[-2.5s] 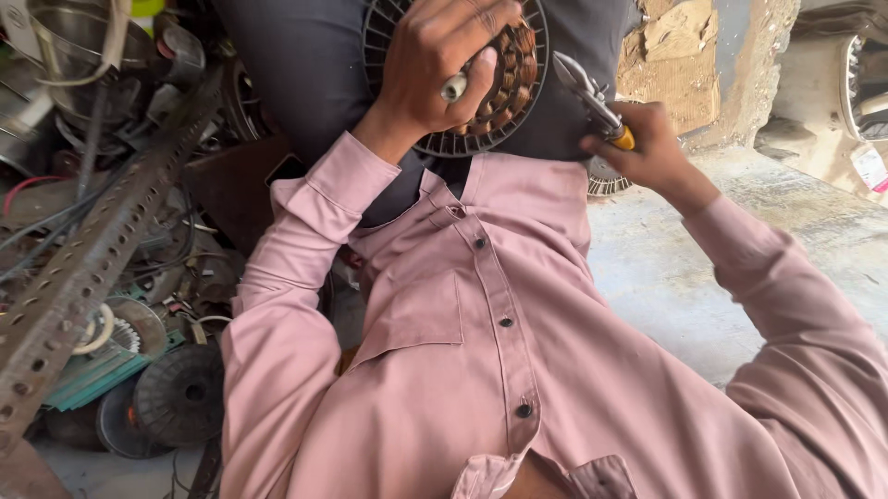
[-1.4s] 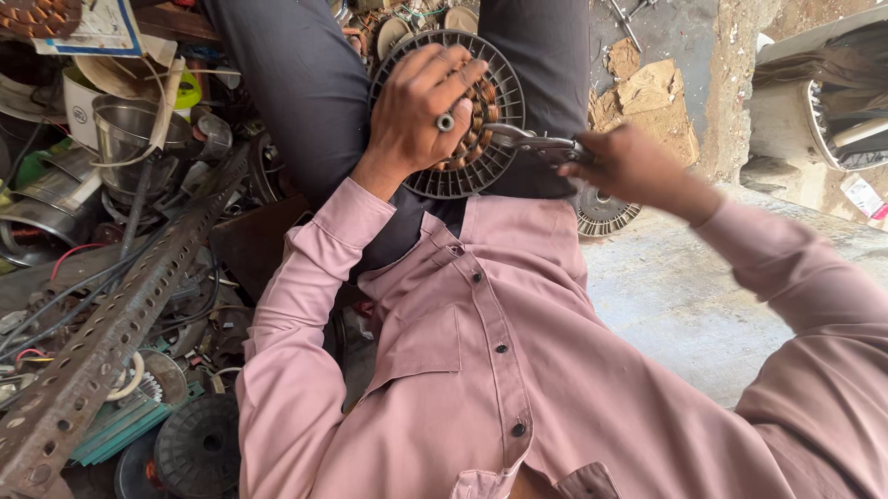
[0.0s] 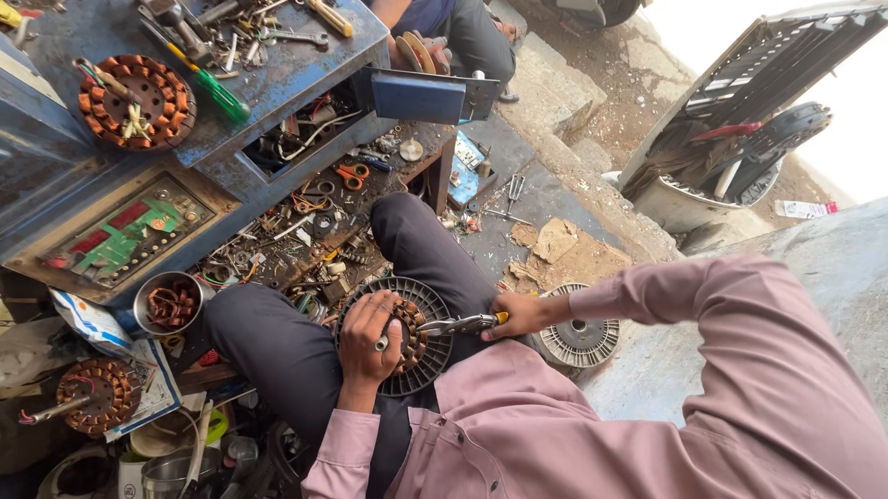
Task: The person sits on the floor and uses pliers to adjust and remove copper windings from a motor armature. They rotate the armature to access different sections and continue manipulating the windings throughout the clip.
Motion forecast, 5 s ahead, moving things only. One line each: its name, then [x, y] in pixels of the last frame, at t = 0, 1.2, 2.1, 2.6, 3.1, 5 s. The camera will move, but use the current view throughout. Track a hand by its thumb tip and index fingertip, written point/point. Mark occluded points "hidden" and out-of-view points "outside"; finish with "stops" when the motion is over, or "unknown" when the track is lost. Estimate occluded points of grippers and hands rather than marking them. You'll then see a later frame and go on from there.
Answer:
pliers with yellow and red handles: [469, 324] [481, 318] [473, 309] [478, 318] [463, 313] [500, 310]
left hand: [394, 318]/[391, 291] [382, 327]/[384, 297] [383, 312]/[373, 289] unknown
right hand: [485, 339]/[504, 331] [513, 321]/[511, 315] [493, 323]/[496, 311] [505, 332]/[508, 320] [475, 319]/[490, 307] [491, 318]/[496, 300]

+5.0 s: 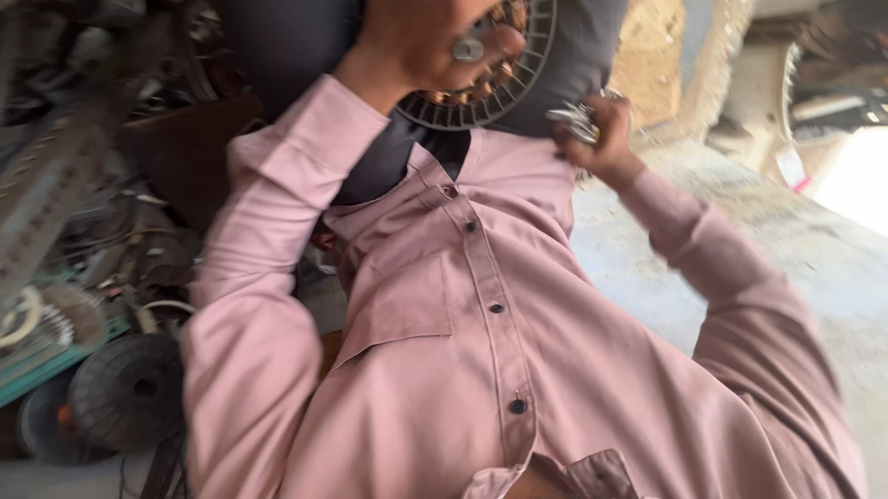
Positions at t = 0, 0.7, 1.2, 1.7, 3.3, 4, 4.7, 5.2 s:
pliers with yellow and red handles: [577, 125] [572, 113] [562, 104] [559, 89] [588, 125] [587, 116] [568, 118] [562, 112]
left hand: [516, 47]/[492, 11] [514, 65]/outside [516, 49]/outside [519, 34]/outside [527, 41]/outside [530, 61]/outside [534, 47]/outside [529, 26]/outside
right hand: [561, 125]/[583, 110] [579, 158]/[605, 148] [575, 143]/[594, 138] [556, 124]/[580, 125] [563, 154]/[581, 144] [592, 155]/[621, 149] [582, 161]/[600, 155] [570, 123]/[580, 110]

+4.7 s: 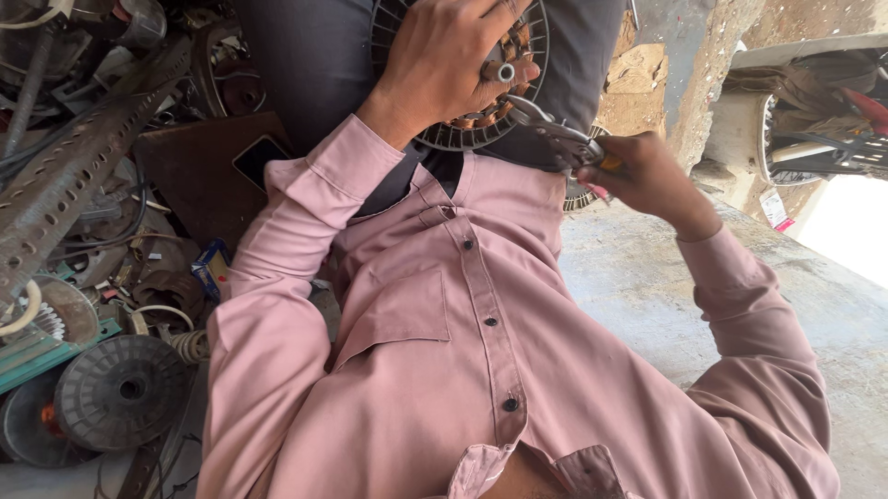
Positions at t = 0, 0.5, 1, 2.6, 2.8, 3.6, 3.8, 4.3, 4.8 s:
copper-wound motor armature with shaft: [477, 67] [477, 68] [481, 59] [485, 64] [475, 77] [464, 62] [462, 58] [460, 63] [471, 57]
pliers with yellow and red handles: [568, 141] [562, 136] [561, 129] [544, 125] [543, 142] [563, 147] [558, 137] [546, 128] [558, 124]
left hand: [540, 74]/outside [537, 55]/[528, 16] [547, 51]/outside [528, 67]/[515, 57] [522, 60]/[484, 58] unknown
right hand: [580, 182]/[598, 177] [570, 146]/[580, 134] [585, 170]/[577, 141] [545, 155]/[565, 160] [535, 161]/[551, 162] [570, 188]/[589, 181] [570, 173]/[588, 165] [552, 144]/[574, 133] [587, 175]/[572, 150]

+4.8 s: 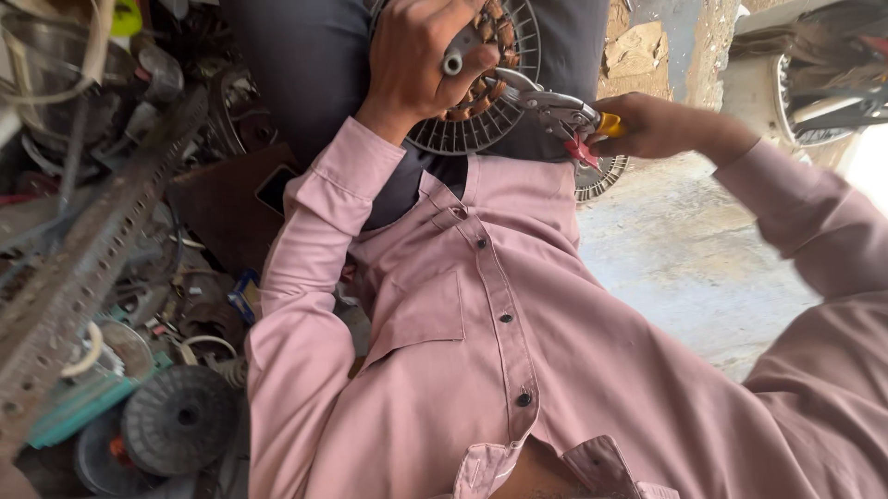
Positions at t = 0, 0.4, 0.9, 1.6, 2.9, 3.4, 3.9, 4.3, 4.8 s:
copper-wound motor armature with shaft: [458, 60] [472, 68] [462, 62] [475, 59] [463, 51] [457, 60] [462, 67] [460, 77] [456, 72]
pliers with yellow and red handles: [561, 112] [567, 116] [548, 113] [563, 109] [545, 119] [575, 131] [568, 129] [553, 122] [550, 118]
left hand: [498, 56]/[492, 2] [506, 64]/[501, 4] [503, 53]/[487, 10] [488, 60]/outside [503, 38]/outside [523, 49]/outside [516, 79]/[481, 34] [494, 80]/[497, 22] [495, 76]/[500, 28]
right hand: [597, 158]/[579, 135] [586, 152]/[590, 143] [551, 148]/[579, 142] [580, 150]/[569, 140] [568, 139]/[549, 149] [590, 161]/[603, 160] [581, 156]/[598, 153] [555, 135]/[576, 132] [563, 144]/[582, 123]

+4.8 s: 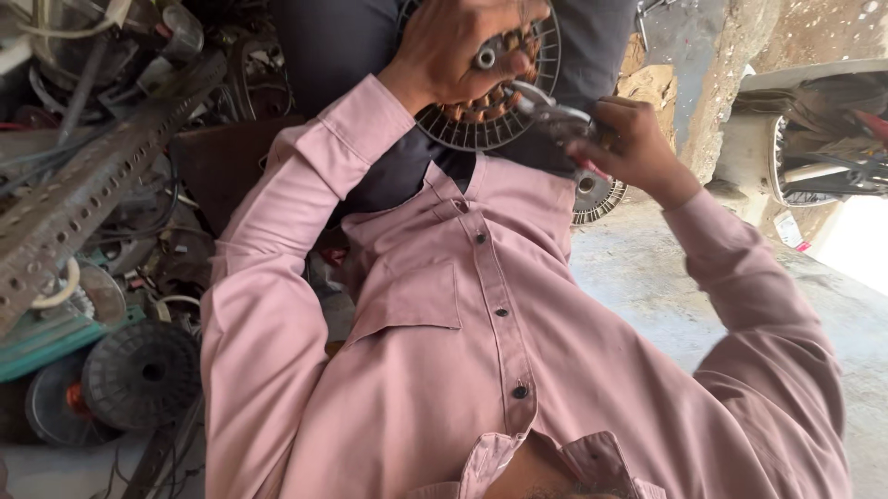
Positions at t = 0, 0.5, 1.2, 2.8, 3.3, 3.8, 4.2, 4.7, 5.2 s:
copper-wound motor armature with shaft: [481, 60] [498, 65] [510, 60] [494, 69] [491, 71] [488, 73] [485, 75] [490, 70] [497, 74]
pliers with yellow and red handles: [562, 122] [570, 136] [556, 129] [580, 136] [576, 153] [575, 142] [558, 141] [574, 149] [561, 142]
left hand: [520, 66]/[528, 25] [536, 67]/[548, 17] [552, 53]/[549, 5] [546, 60]/[535, 20] unknown
right hand: [572, 149]/[591, 131] [582, 174]/[574, 158] [564, 166]/[577, 162] [584, 167]/[604, 166] [585, 187]/[605, 187] [585, 174]/[598, 174] [564, 157]/[578, 159] [591, 191]/[582, 167] [563, 170]/[588, 173]

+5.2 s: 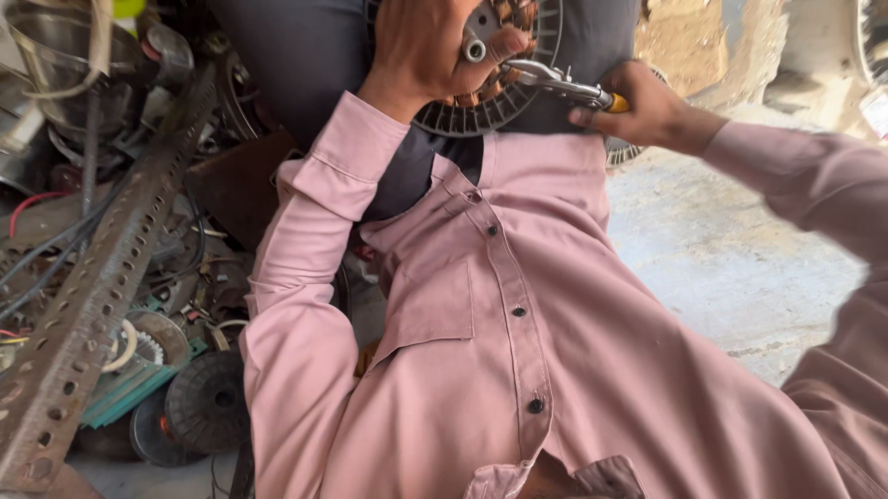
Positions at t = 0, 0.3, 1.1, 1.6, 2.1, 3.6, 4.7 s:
copper-wound motor armature with shaft: [472, 42] [475, 42] [476, 39] [468, 46] [464, 36] [466, 19] [488, 6]
left hand: [525, 48]/[509, 8] [525, 41]/outside [509, 39]/outside [496, 46]/outside [505, 37]/outside [457, 18]/outside [452, 49]/outside
right hand: [579, 122]/[609, 119] [575, 122]/[606, 113] [592, 131]/[609, 112] [599, 136]/[589, 121] [577, 124]/[605, 112] [571, 127]/[584, 125] [598, 136]/[595, 87]

